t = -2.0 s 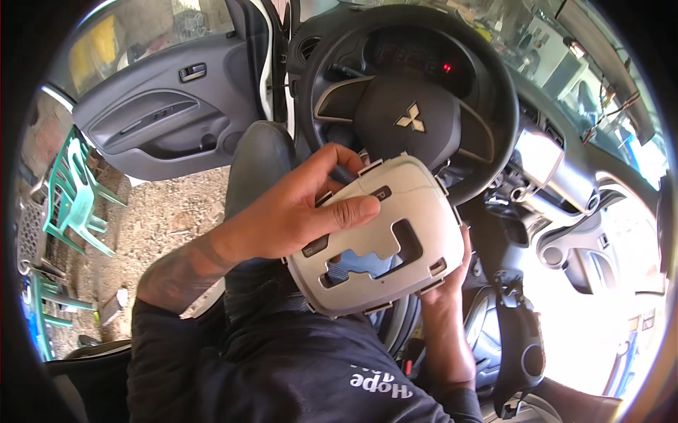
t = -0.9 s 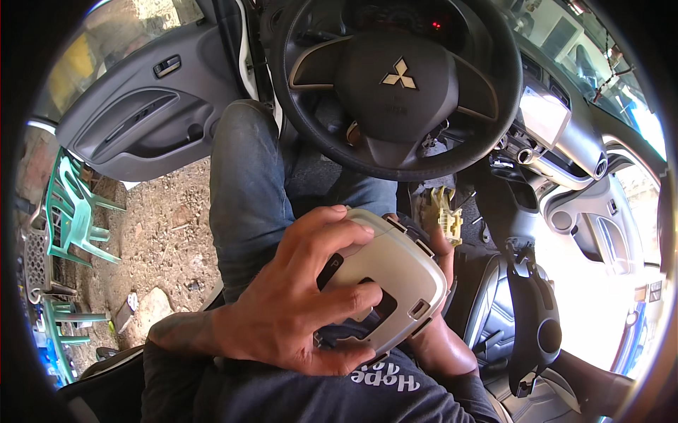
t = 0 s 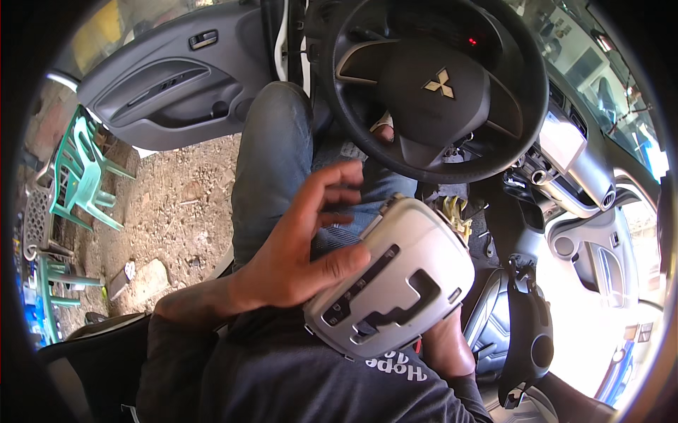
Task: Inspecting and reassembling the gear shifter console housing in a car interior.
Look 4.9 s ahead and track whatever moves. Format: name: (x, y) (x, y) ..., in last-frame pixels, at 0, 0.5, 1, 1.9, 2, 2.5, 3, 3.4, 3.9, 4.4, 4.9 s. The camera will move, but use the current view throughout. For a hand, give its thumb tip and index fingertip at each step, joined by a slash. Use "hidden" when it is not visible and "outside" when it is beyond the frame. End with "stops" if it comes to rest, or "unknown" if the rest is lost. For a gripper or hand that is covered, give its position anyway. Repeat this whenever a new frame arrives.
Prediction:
silver and black gear shifter housing: (390, 280) (400, 268) (403, 259) (395, 238) (395, 236) (389, 205) (385, 190) (391, 218) (385, 234) (410, 232) (423, 242)
left hand: (370, 278)/(373, 195) (381, 300)/(392, 276) (383, 301)/(389, 272) (380, 280)/(385, 250) (382, 279)/(387, 248) (373, 218)/(388, 203) (371, 186)/(389, 185) (369, 255)/(383, 222) (373, 273)/(377, 236) (397, 272)/(400, 241) (414, 268)/(412, 249)
right hand: (447, 227)/(415, 210) (456, 209)/(431, 193) (475, 199)/(422, 175) (442, 275)/(403, 225) (442, 274)/(401, 225) (440, 254)/(404, 203) (418, 270)/(410, 208) (465, 272)/(448, 206) (419, 279)/(446, 250) (520, 264)/(515, 249) (512, 247)/(500, 239)

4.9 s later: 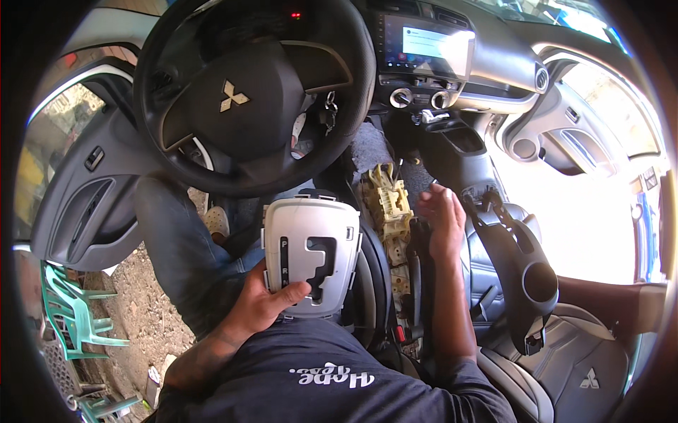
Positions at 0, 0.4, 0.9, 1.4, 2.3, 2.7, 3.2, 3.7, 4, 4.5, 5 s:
silver and black gear shifter housing: (310, 254) (317, 256) (289, 252) (255, 312) (237, 317) (215, 320) (215, 289) (237, 287) (228, 289) (223, 295) (212, 303)
curved black plastic slider strip: hidden hidden hidden (265, 320) (242, 325) (223, 326) (213, 296) (241, 285) (228, 297) (225, 303) (215, 313)
left hand: (308, 285)/(307, 264) (315, 295)/(310, 264) (292, 297)/(291, 247) (231, 272)/(241, 216) (156, 340)/(185, 265) (129, 323)/(175, 253) (154, 249)/(223, 205) (180, 252)/(238, 227) (182, 247)/(238, 228) (179, 268)/(209, 244) (146, 292)/(208, 246)
right hand: (441, 193)/(426, 190) (405, 215)/(389, 215) (338, 314)/(342, 278) (324, 351)/(311, 349) (310, 353)/(299, 354) (317, 360)/(312, 352) (305, 363)/(297, 343) (308, 352)/(299, 331) (317, 346)/(313, 329) stops

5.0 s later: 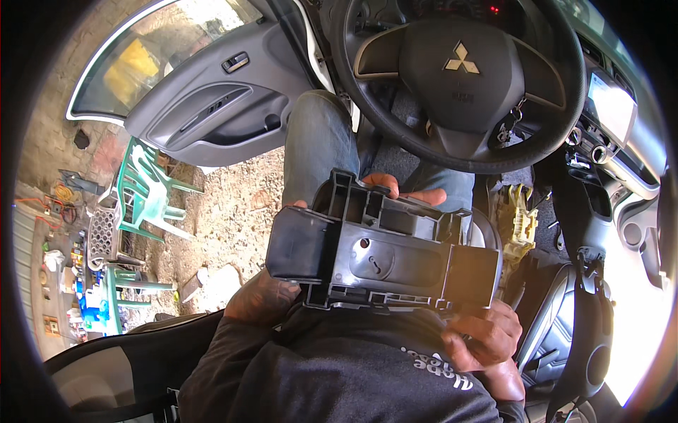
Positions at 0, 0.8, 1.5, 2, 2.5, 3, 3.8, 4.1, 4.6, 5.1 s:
silver and black gear shifter housing: (383, 249) (375, 249) (374, 244) (373, 246) (411, 234) (410, 264) (420, 276) (418, 272) (416, 270) (428, 268)
curved black plastic slider strip: (381, 260) (372, 257) (365, 253) (367, 260) (403, 244) (412, 270) (423, 284) (396, 277) (384, 274) (432, 280)
left hand: (303, 204)/(403, 188) (256, 228)/(365, 185) (261, 195)/(381, 181) (262, 208)/(400, 187) (308, 172)/(364, 110) (334, 226)/(351, 215) (335, 268)/(344, 256) (309, 241)/(328, 225) (259, 241)/(310, 216) (352, 266)/(351, 261)
right hand: (444, 329)/(452, 318) (443, 308)/(469, 299) (428, 319)/(468, 250) (430, 311)/(459, 250) (447, 328)/(492, 264) (488, 303)/(478, 244) (497, 325)/(501, 248) (488, 323)/(498, 249) (482, 331)/(497, 255) (493, 336)/(512, 255)

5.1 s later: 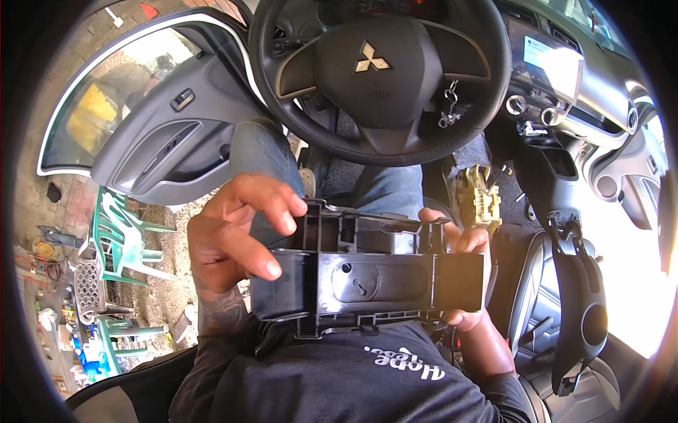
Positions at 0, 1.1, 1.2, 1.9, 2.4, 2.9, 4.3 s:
silver and black gear shifter housing: (369, 270) (364, 252) (363, 251) (365, 254) (370, 251) (371, 257) (372, 228)
curved black plastic slider strip: (362, 281) (361, 264) (360, 264) (304, 257) (304, 252) (300, 239) (214, 225)
left hand: (280, 280)/(274, 276) (283, 319)/(276, 230) (282, 315)/(272, 222) (238, 292)/(220, 190) (273, 289)/(273, 199) (269, 248)/(296, 176) (160, 187)/(188, 182)
right hand: (449, 325)/(458, 241) (450, 324)/(458, 233) (450, 325)/(458, 233) (434, 314)/(459, 243) (437, 314)/(462, 240) (456, 265)/(442, 217) (428, 247)/(435, 214)

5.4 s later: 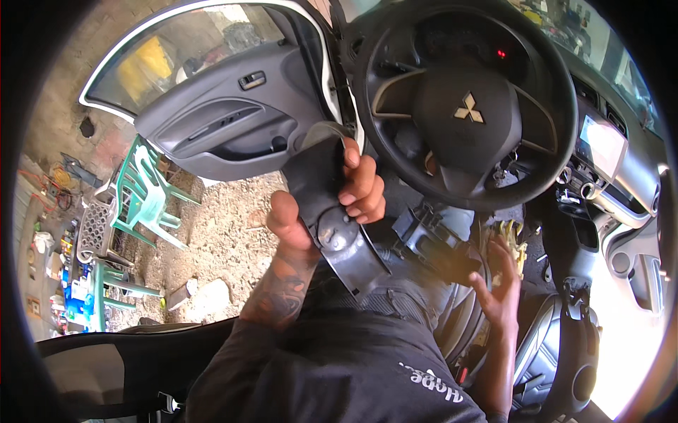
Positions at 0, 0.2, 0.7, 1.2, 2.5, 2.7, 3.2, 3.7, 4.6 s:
curved black plastic slider strip: (334, 224) (350, 228) (387, 236) (388, 248) (438, 281) (449, 277) (450, 253) (447, 275) (436, 273)
left hand: (256, 203)/(355, 157) (263, 187)/(377, 163) (324, 179)/(422, 183) (331, 168)/(426, 193) (425, 269)/(446, 235) (427, 271)/(437, 232) (429, 270)/(442, 225) (448, 271)/(457, 268) (443, 264)/(447, 247)
right hand: (471, 274)/(494, 244) (496, 269)/(515, 243) (396, 281)/(395, 231) (396, 292)/(399, 239) (464, 244)/(470, 243) (475, 250)/(485, 254) (470, 265)/(489, 235) (477, 246)/(469, 219) (477, 238)/(469, 212)

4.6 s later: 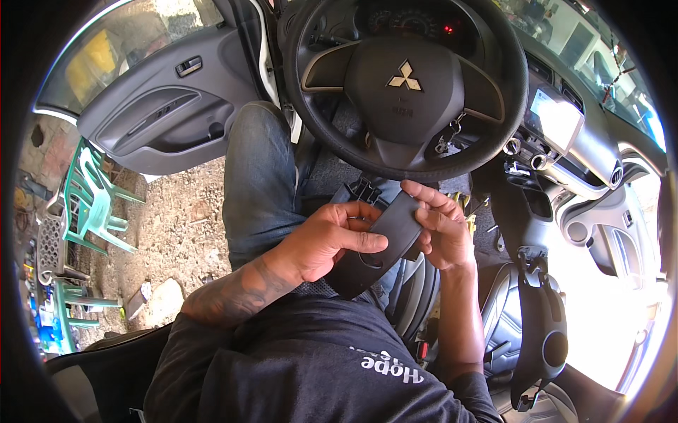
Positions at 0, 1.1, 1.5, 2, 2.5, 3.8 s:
curved black plastic slider strip: (376, 250) (390, 250) (392, 243) (390, 236) (403, 267) (385, 253)
left hand: (383, 240)/(386, 222) (385, 240)/(392, 246) (385, 237)/(388, 241) (376, 253)/(385, 220) (365, 264)/(391, 251) (373, 296)/(388, 290)
right hand: (419, 210)/(408, 184) (416, 196)/(402, 170) (420, 195)/(406, 171) (424, 201)/(412, 178) (448, 284)/(441, 277) (421, 318)/(424, 317)

